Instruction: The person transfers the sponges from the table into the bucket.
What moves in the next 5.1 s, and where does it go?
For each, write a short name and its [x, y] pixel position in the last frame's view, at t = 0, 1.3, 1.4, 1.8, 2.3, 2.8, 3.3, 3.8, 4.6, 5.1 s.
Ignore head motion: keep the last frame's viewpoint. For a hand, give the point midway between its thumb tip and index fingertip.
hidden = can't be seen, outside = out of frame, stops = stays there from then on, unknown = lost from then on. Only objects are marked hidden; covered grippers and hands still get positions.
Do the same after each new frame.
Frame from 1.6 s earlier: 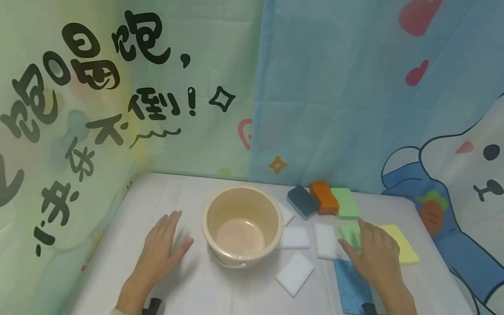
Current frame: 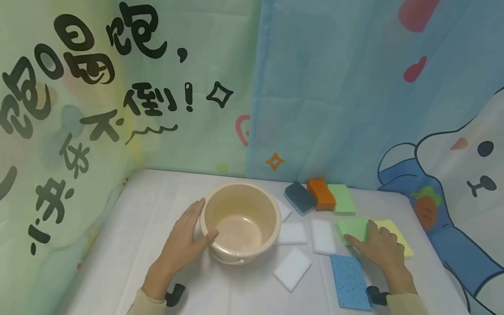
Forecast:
light green sponge: [354, 231] [350, 230] [350, 230] [352, 232] [346, 227] [322, 218] [296, 208] [257, 211] [238, 223] [245, 234]
right hand: [368, 224] [361, 223] [361, 222] [366, 222] [358, 216] [332, 212] [307, 205] [271, 209] [252, 222] [263, 208]

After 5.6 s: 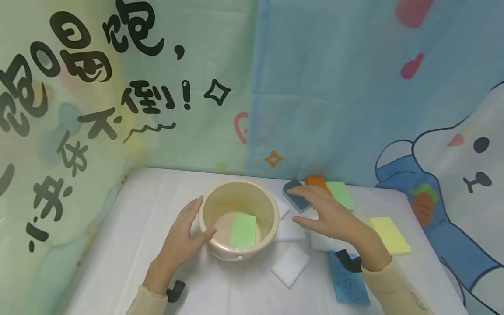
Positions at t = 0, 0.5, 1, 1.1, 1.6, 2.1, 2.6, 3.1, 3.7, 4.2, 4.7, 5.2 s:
yellow sponge: [390, 235] [390, 235] [390, 235] [390, 235] [390, 235] [385, 235] [384, 234] [377, 234] [349, 218] [320, 202] [285, 199] [248, 212]
right hand: [305, 202] [335, 207] [370, 210] [378, 211] [395, 218] [396, 223] [394, 225] [390, 220] [362, 207] [334, 196] [305, 196] [270, 205]

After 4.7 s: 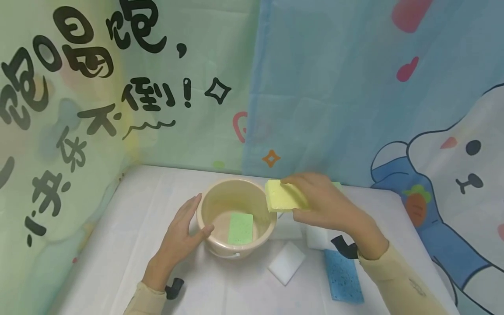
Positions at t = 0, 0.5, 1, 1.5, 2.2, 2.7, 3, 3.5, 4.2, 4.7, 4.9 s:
yellow sponge: [285, 196] [248, 209] [238, 218] [238, 223] [247, 224] stops
light green sponge: [336, 186] [336, 186] [336, 186] [336, 186] [336, 186] [336, 186] [337, 194] [334, 192] [336, 196] [338, 205] [335, 205]
right hand: [303, 195] [269, 203] [259, 212] [257, 215] [321, 205] [344, 199] [350, 196] [348, 199] [349, 209] [350, 209] [347, 206]

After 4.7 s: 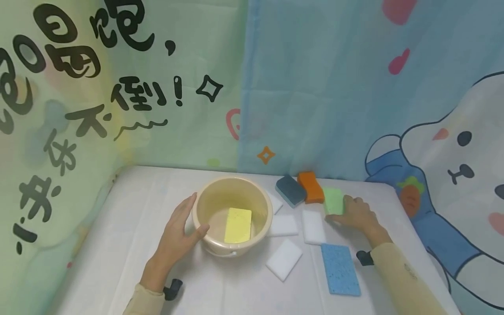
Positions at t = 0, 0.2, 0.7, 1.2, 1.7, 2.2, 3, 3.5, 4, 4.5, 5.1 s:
light green sponge: [334, 201] [332, 202] [329, 203] [333, 201] [318, 198] [293, 199] [237, 213] [235, 224] [239, 224] stops
right hand: [347, 205] [344, 201] [337, 200] [340, 197] [326, 196] [301, 195] [250, 208] [250, 214] [261, 198] [291, 182] [316, 184]

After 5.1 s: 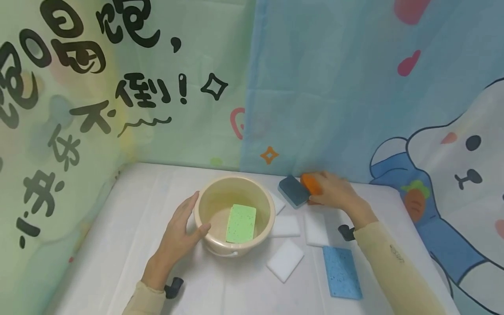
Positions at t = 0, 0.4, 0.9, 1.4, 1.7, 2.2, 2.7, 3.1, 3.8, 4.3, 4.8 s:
orange sponge: [312, 185] [311, 188] [310, 188] [312, 188] [315, 190] [320, 194] [317, 192] [309, 194] [272, 199] [242, 210] [238, 221]
right hand: [319, 185] [321, 186] [321, 186] [324, 187] [327, 188] [333, 191] [329, 189] [321, 193] [287, 200] [259, 208] [257, 212]

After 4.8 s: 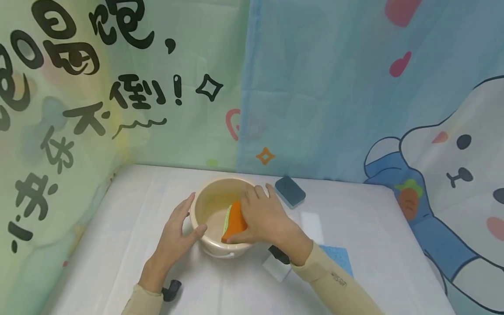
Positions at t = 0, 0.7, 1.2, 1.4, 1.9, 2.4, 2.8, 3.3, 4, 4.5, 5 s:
light blue speckled sponge: [339, 261] [339, 261] [339, 261] [339, 261] [339, 261] [342, 270] [341, 272] [342, 270] [350, 259] [348, 235] [302, 196]
right hand: [253, 213] [288, 196] [320, 204] [329, 211] [342, 237] [349, 272] [350, 277] [353, 274] [367, 261] [365, 227] [328, 190]

